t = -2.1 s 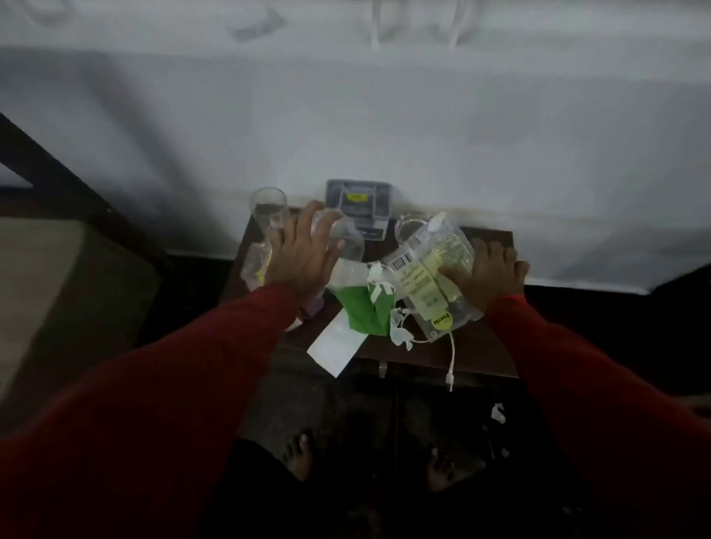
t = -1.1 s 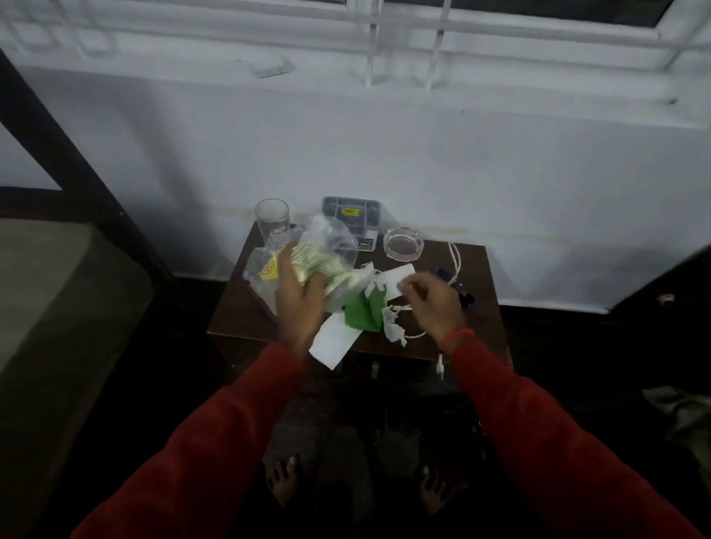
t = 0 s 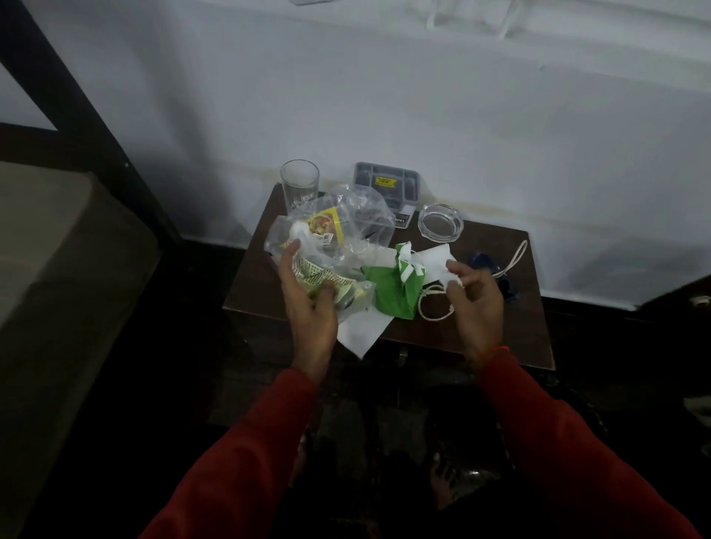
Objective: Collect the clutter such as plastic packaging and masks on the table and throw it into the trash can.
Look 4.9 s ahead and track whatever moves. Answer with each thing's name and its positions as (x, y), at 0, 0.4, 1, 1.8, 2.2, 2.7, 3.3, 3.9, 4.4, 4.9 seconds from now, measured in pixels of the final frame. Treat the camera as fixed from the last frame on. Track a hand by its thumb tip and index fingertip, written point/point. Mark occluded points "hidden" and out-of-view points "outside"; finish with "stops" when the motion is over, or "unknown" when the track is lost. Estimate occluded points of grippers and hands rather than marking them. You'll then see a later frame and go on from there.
clear packet with pale green label: (331, 283) (323, 285) (338, 287) (324, 305) (316, 301) (393, 332) hidden hidden hidden hidden
green and white wrapper: (397, 287) (394, 288) (379, 264) (313, 273) (304, 263) (388, 294) (603, 406) (517, 400) (526, 449) (524, 446)
white face mask: (452, 279) (421, 263) (362, 256) (264, 245) (243, 231) (345, 243) hidden hidden hidden hidden
clear plastic bag with yellow label: (331, 226) (331, 226) (331, 226) (331, 226) (353, 224) (494, 220) (632, 366) (549, 412) (560, 430) (549, 434)
left hand: (327, 288)/(297, 240) (317, 292)/(329, 259) (344, 262)/(348, 253) (268, 258)/(273, 251) (253, 250)/(241, 239) (356, 264)/(328, 243) (619, 381)/(648, 393) (541, 412)/(543, 427) (557, 405)/(559, 427) (519, 345)/(519, 347)
right hand: (448, 285)/(455, 285) (402, 269)/(420, 263) (388, 244)/(380, 241) (355, 197)/(385, 166) (369, 221)/(381, 205) (576, 231)/(569, 196) (623, 404)/(627, 379) (538, 431)/(543, 421) (534, 428)/(549, 432) (588, 399)/(587, 392)

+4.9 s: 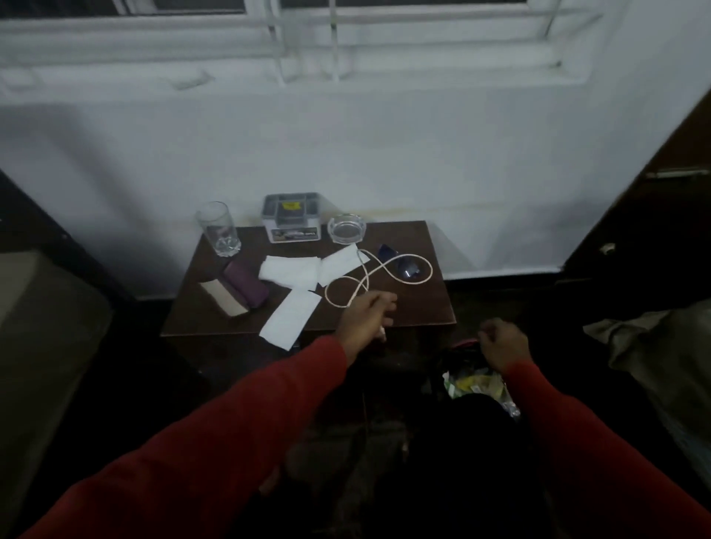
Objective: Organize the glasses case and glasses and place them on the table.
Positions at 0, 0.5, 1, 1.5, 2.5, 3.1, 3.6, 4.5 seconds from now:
purple glasses case: (235, 289) (236, 289) (236, 288) (235, 281) (290, 249) (273, 248) (249, 248) (260, 237)
blue sunglasses: (400, 262) (400, 262) (384, 251) (374, 198) (290, 252) (281, 262) hidden hidden
left hand: (388, 297)/(397, 301) (236, 268)/(237, 259) (230, 287)/(202, 294) (219, 296)/(222, 289) (299, 276)/(297, 257) (275, 267)/(276, 255) (268, 258)/(268, 257) (254, 259)/(262, 266)
right hand: (483, 337)/(485, 334) (391, 248)/(390, 249) (388, 250)/(391, 252) (380, 191)/(382, 197) (294, 252)/(296, 242) (327, 236)/(319, 244) (284, 271)/(285, 252) (305, 249)/(299, 238)

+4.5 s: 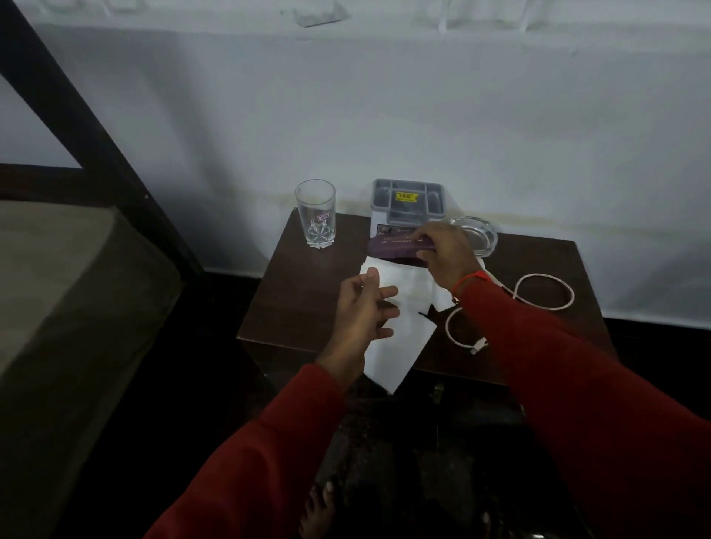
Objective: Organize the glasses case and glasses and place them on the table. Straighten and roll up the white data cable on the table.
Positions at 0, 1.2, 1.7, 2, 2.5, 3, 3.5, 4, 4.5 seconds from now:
purple glasses case: (400, 244) (435, 280) stops
white data cable: (515, 300) (512, 314) outside hidden hidden hidden hidden hidden hidden
left hand: (373, 268)/(375, 277) (415, 292)/(420, 293) (484, 246)/(459, 198) (405, 232)/(387, 212) (409, 309)/(421, 391) unknown
right hand: (423, 258)/(417, 243) (515, 293)/(519, 286) (604, 163)/(578, 156) outside (708, 80)/(664, 58) unknown

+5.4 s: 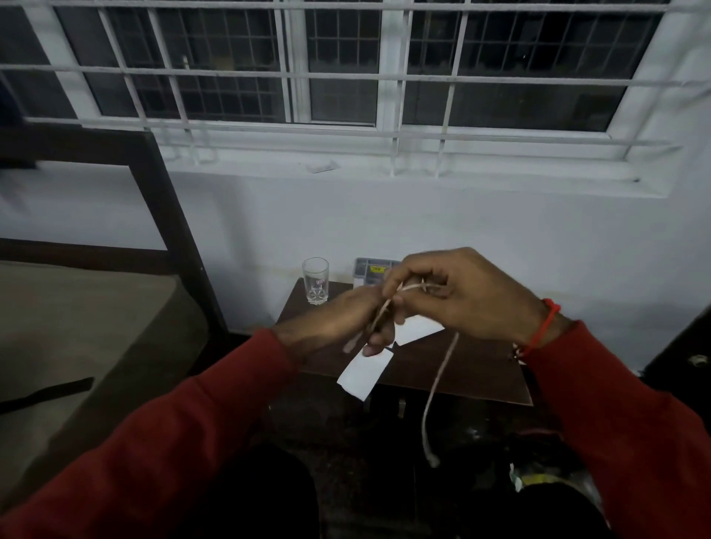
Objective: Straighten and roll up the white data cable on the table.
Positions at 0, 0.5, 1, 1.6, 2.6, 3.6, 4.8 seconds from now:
white data cable: (398, 306) (362, 285) (389, 295) (384, 349) (382, 357) (365, 359) (373, 347)
left hand: (400, 273)/(400, 329) (361, 212)/(387, 254) (392, 236)/(391, 305) (400, 283)/(398, 366) (374, 338)/(383, 347) (349, 350)/(356, 328) (361, 341)/(356, 316)
right hand: (396, 297)/(388, 293) (370, 330)/(370, 333) (411, 289)/(398, 294) (395, 327)/(401, 330) (390, 322)/(382, 330) (381, 353)/(367, 353) (386, 352)/(375, 340)

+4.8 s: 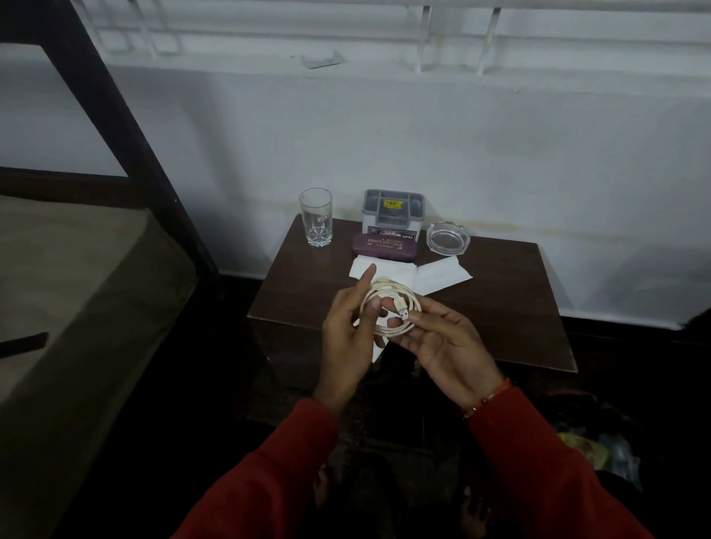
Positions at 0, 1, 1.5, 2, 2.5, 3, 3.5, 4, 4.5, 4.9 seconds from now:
white data cable: (390, 308) (289, 265) (280, 226) (330, 227) (329, 223) (329, 223) (324, 219) (377, 201) (420, 263) (420, 270)
clear drinking glass: (317, 217) (312, 213) (321, 241) (318, 247) (328, 250) stops
left hand: (373, 298)/(368, 265) (273, 268)/(277, 257) (268, 228)/(271, 222) (322, 219)/(320, 217) (296, 218)/(295, 224) (304, 201)/(310, 210) (312, 209)/(304, 214) (357, 179)/(370, 194) (391, 258)/(408, 259) (398, 251)/(411, 263)
right hand: (408, 314)/(392, 297) (300, 215)/(326, 180) (312, 252)/(330, 214) (304, 260)/(328, 225) (372, 270)/(373, 249) (394, 282)/(390, 269) (400, 273)/(395, 264) (425, 217)/(405, 217) (438, 257)/(438, 238) (451, 252)/(442, 240)

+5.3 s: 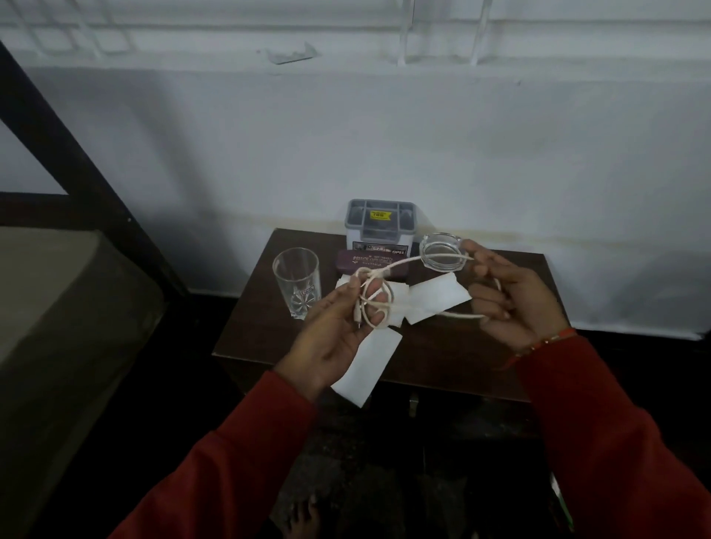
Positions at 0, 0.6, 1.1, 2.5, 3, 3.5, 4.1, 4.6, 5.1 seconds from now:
white data cable: (402, 291) (415, 282) (417, 270) (461, 302) (475, 325) (451, 306) (466, 197) (419, 266) (479, 324)
left hand: (363, 280)/(379, 275) (364, 282)/(369, 279) (361, 277)/(365, 283) (405, 219)/(427, 244) (392, 311)/(463, 289) (432, 233)/(454, 222) (405, 203)/(427, 180) (426, 188)/(444, 135) (496, 264)/(481, 349)
right hand: (476, 265)/(458, 246) (565, 218)/(549, 192) (596, 226)/(607, 204) (430, 274)/(419, 281) (469, 257)/(455, 255) (480, 249)/(440, 254) (445, 283)/(442, 335) (425, 311)/(415, 338) (493, 266)/(489, 264)

